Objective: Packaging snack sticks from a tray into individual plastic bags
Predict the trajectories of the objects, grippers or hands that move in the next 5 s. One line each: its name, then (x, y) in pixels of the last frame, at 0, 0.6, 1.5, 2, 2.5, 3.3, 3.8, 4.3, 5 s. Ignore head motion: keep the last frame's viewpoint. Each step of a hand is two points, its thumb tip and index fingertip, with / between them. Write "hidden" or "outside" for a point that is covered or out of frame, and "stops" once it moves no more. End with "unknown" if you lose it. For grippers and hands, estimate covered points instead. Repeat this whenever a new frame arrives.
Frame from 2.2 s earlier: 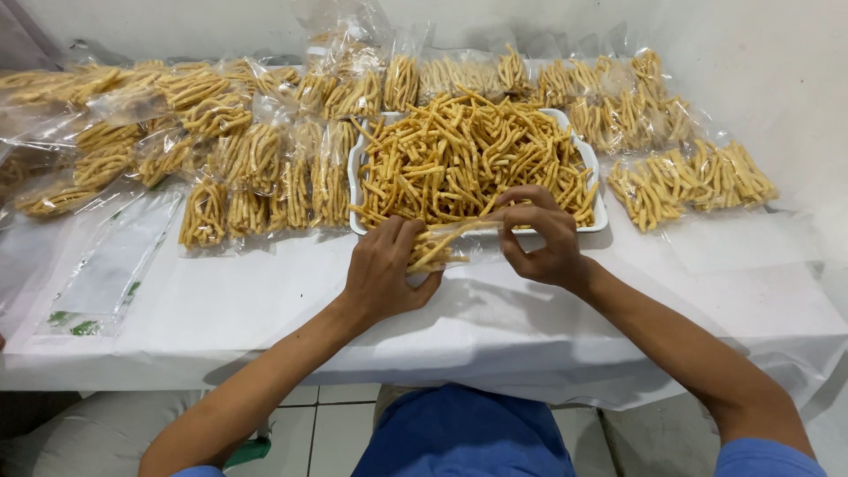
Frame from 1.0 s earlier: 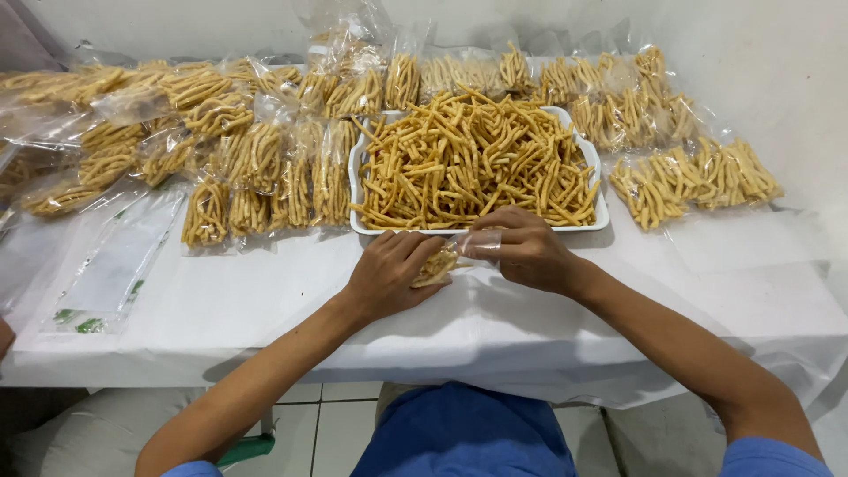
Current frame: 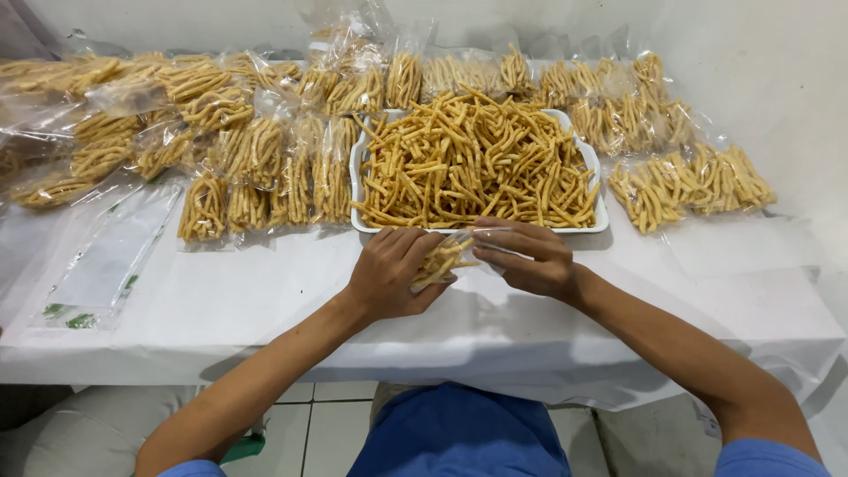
clear plastic bag of snack sticks: (444, 257) (435, 260) (445, 280) (444, 271) (440, 260) (440, 257) stops
left hand: (451, 277)/(445, 239) (450, 280)/(443, 236) (457, 300)/(462, 261) (457, 291)/(451, 251) (453, 281)/(440, 245) (451, 277)/(439, 240) (450, 274)/(441, 241) (446, 269)/(438, 227) (447, 271)/(444, 225)
right hand: (488, 254)/(474, 258) (486, 254)/(455, 247) (485, 261)/(473, 261) (473, 248)/(468, 251) (478, 250)/(480, 253) (469, 260)/(486, 275) (464, 261)/(460, 260) (471, 250)/(468, 251) (474, 253)/(464, 246)

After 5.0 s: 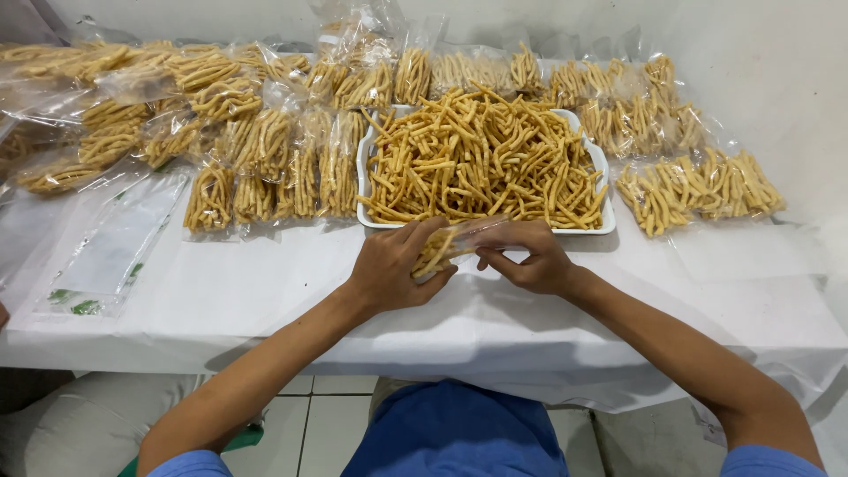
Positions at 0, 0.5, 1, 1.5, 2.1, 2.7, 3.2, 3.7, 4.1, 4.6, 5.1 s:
clear plastic bag of snack sticks: (441, 248) (441, 249) (441, 246) (442, 253) (441, 251) (442, 252) (445, 255) (444, 259) (448, 248) (444, 249) (441, 230)
left hand: (451, 268)/(449, 220) (453, 267)/(446, 227) (454, 270)/(450, 215) (451, 277)/(452, 219) (453, 272)/(448, 222) (453, 272)/(449, 227) (454, 276)/(448, 239) (456, 276)/(446, 249) (454, 277)/(449, 222) (453, 283)/(447, 228) (441, 270)/(425, 212)
right hand: (479, 249)/(469, 243) (476, 245)/(470, 240) (479, 245)/(471, 229) (475, 251)/(460, 213) (476, 249)/(468, 226) (476, 246)/(463, 227) (473, 250)/(456, 224) (463, 260)/(469, 260) (480, 241)/(478, 238) (491, 234)/(482, 242) (525, 207)/(528, 191)

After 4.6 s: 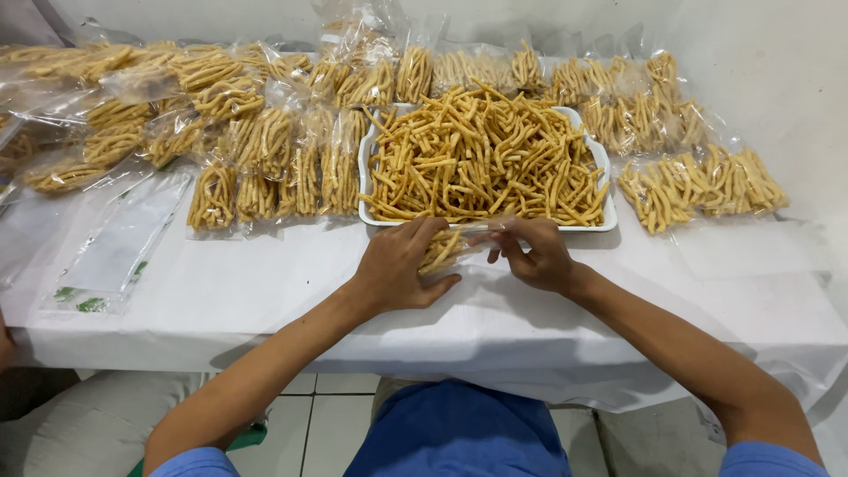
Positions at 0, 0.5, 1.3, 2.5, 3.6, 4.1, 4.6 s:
clear plastic bag of snack sticks: (447, 246) (444, 227) (216, 133) (225, 138) stops
clear plastic bag: hidden hidden hidden (749, 247) (503, 215) (492, 271) (493, 274)
left hand: (455, 281)/(449, 226) (443, 268)/(428, 210) (233, 122)/(232, 124) (364, 172)/(337, 191) (480, 183)/(494, 173) (491, 209)/(495, 214) (494, 211)/(491, 221)
right hand: (493, 232)/(485, 240) (527, 204)/(530, 188) (500, 218)/(493, 200) (716, 251)/(713, 234) (505, 173)/(498, 217) (489, 224)/(485, 222) (494, 216)/(490, 226)

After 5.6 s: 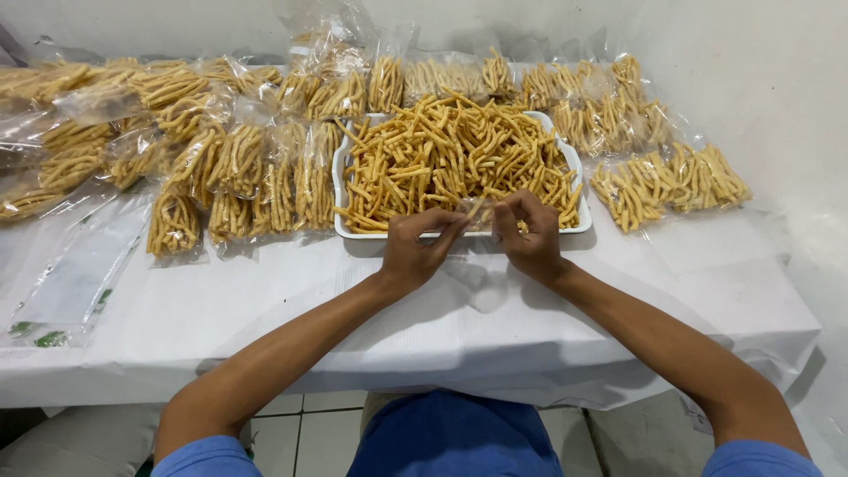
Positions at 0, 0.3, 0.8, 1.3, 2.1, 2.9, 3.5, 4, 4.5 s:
clear plastic bag: (477, 245) (475, 235) (477, 230) (471, 227) (478, 265) (476, 244) (449, 226) (443, 245) (449, 234)
left hand: (467, 221)/(469, 219) (456, 212)/(470, 209) (465, 222)/(452, 191) (458, 230)/(473, 195) (489, 319)/(496, 258) (458, 277)/(486, 210) (411, 251)/(438, 204) (455, 253)/(479, 226) (453, 264)/(459, 208)
right hand: (497, 204)/(493, 217) (495, 216)/(498, 209) (495, 212)/(503, 232) (490, 239)/(482, 221) (453, 319)/(446, 256) (459, 259)/(435, 234) (452, 271)/(430, 234) (468, 280)/(446, 253) (500, 240)/(498, 234)

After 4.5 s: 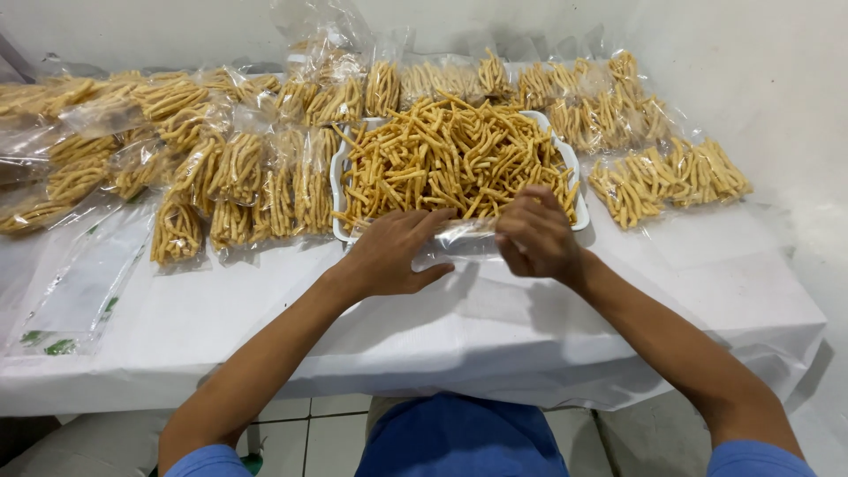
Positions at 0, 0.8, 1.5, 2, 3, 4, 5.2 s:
yellow snack stick: hidden (515, 170) (497, 212) (469, 230) hidden hidden hidden
left hand: (453, 267)/(457, 211) (464, 264)/(447, 233) (454, 254)/(434, 229) (453, 254)/(436, 230) (452, 252)/(444, 218) (455, 261)/(438, 227) (464, 279)/(438, 216)
right hand: (499, 242)/(497, 236) (523, 175)/(518, 170) (519, 192)/(512, 197) (498, 213)/(498, 213) (503, 189)/(494, 169) (508, 196)/(505, 197) (508, 233)/(491, 231)

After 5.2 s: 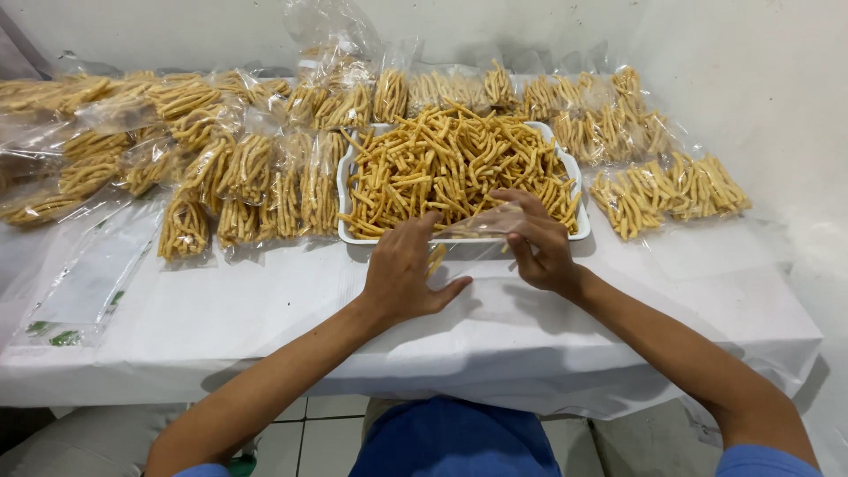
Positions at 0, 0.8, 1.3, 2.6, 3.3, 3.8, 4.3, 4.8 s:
clear plastic bag: (466, 232) (470, 231) (458, 224) (463, 230) (462, 240) (464, 244) (460, 256) (460, 249)
yellow snack stick: hidden hidden hidden (535, 197) (466, 227) (462, 237) hidden hidden
left hand: (466, 280)/(443, 218) (430, 253)/(449, 213) (422, 252)/(425, 205) (435, 274)/(432, 235) (437, 275)/(437, 241) (441, 270)/(443, 244) (438, 267)/(444, 249) (446, 273)/(445, 229)
right hand: (511, 236)/(494, 234) (536, 243)/(495, 235) (484, 260)/(506, 217) (581, 184)/(552, 188) (492, 221)/(490, 213) (481, 233)/(492, 227) (474, 250)/(471, 250) (483, 246)/(483, 236)

